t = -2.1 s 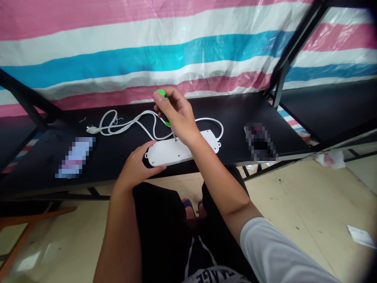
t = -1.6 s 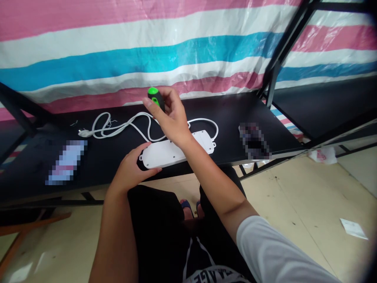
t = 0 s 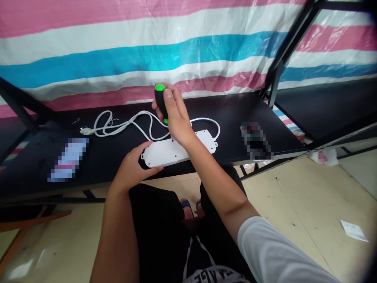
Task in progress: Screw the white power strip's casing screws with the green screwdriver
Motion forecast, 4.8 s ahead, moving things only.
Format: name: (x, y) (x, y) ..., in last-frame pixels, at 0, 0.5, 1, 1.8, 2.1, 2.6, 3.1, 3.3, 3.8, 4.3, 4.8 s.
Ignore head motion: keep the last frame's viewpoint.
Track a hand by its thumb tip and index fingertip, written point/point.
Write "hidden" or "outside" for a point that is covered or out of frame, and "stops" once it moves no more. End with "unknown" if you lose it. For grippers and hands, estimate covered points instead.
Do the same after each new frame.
green and black screwdriver: (163, 108) (162, 109) (160, 108) (160, 110) (167, 108) (165, 109) (163, 109) (164, 110) (171, 112) stops
right hand: (161, 83)/(155, 92) (136, 99)/(148, 96) (154, 86)/(152, 92) (148, 92)/(155, 102) (182, 88)/(160, 105) (155, 94)/(160, 103) (155, 96)/(151, 84) (162, 102)/(151, 91) (170, 90)/(158, 96) (172, 87)/(161, 97) (169, 89)/(159, 96)

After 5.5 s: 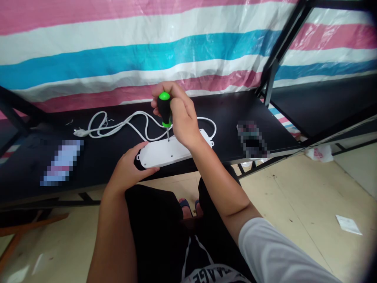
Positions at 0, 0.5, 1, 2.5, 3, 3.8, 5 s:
green and black screwdriver: (166, 112) (165, 113) (165, 113) (153, 107) (156, 109) (160, 108) (162, 108)
right hand: (163, 88)/(153, 98) (162, 92)/(154, 100) (163, 91)/(155, 101) (141, 84)/(147, 100) (144, 82)/(148, 96) (164, 78)/(145, 95) (158, 79)/(150, 99)

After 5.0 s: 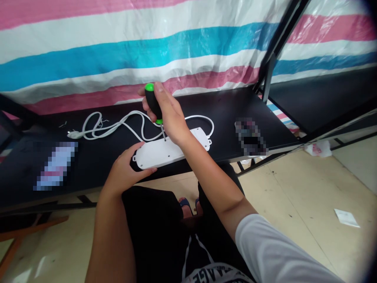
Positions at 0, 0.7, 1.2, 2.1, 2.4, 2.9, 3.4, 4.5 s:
green and black screwdriver: (155, 107) (156, 107) (150, 106) (152, 103) (152, 106) (159, 104) (155, 106) (148, 111)
right hand: (148, 76)/(143, 98) (149, 75)/(145, 99) (141, 77)/(139, 95) (140, 81)/(139, 94) (152, 75)/(139, 98) (164, 75)/(147, 91) (168, 76)/(142, 97) (136, 78)/(140, 95)

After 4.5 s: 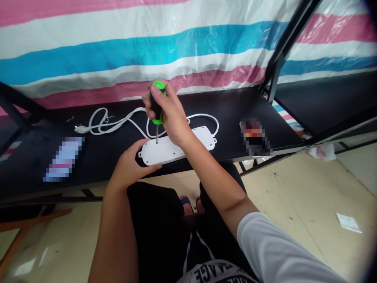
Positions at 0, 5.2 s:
green and black screwdriver: (157, 107) (102, 123)
right hand: (149, 74)/(150, 91) (83, 106)/(93, 108)

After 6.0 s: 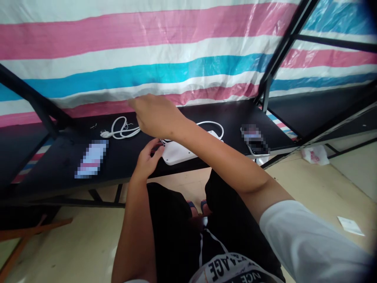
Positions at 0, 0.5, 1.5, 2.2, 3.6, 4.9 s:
green and black screwdriver: (151, 125) (156, 126) (151, 124) (146, 127) (155, 119) (156, 118)
left hand: (164, 148)/(162, 140) (167, 140)/(164, 140) (165, 140)/(165, 140) (167, 140)/(160, 144) (178, 164)/(168, 144) (178, 163)/(167, 145)
right hand: (141, 112)/(133, 116) (138, 117)/(132, 102) (142, 117)/(135, 108) (133, 124)/(134, 114) (146, 121)/(139, 98) (158, 115)/(135, 110)

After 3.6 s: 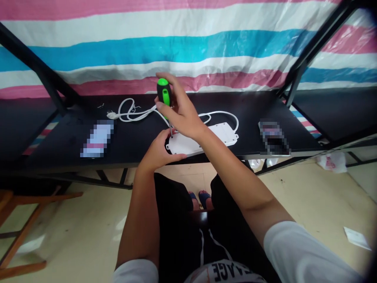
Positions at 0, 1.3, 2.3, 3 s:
green and black screwdriver: (166, 101) (168, 97) (170, 112) (168, 116)
right hand: (156, 101)/(149, 72) (171, 92)/(144, 85) (165, 103)/(149, 102) (159, 110)/(145, 93)

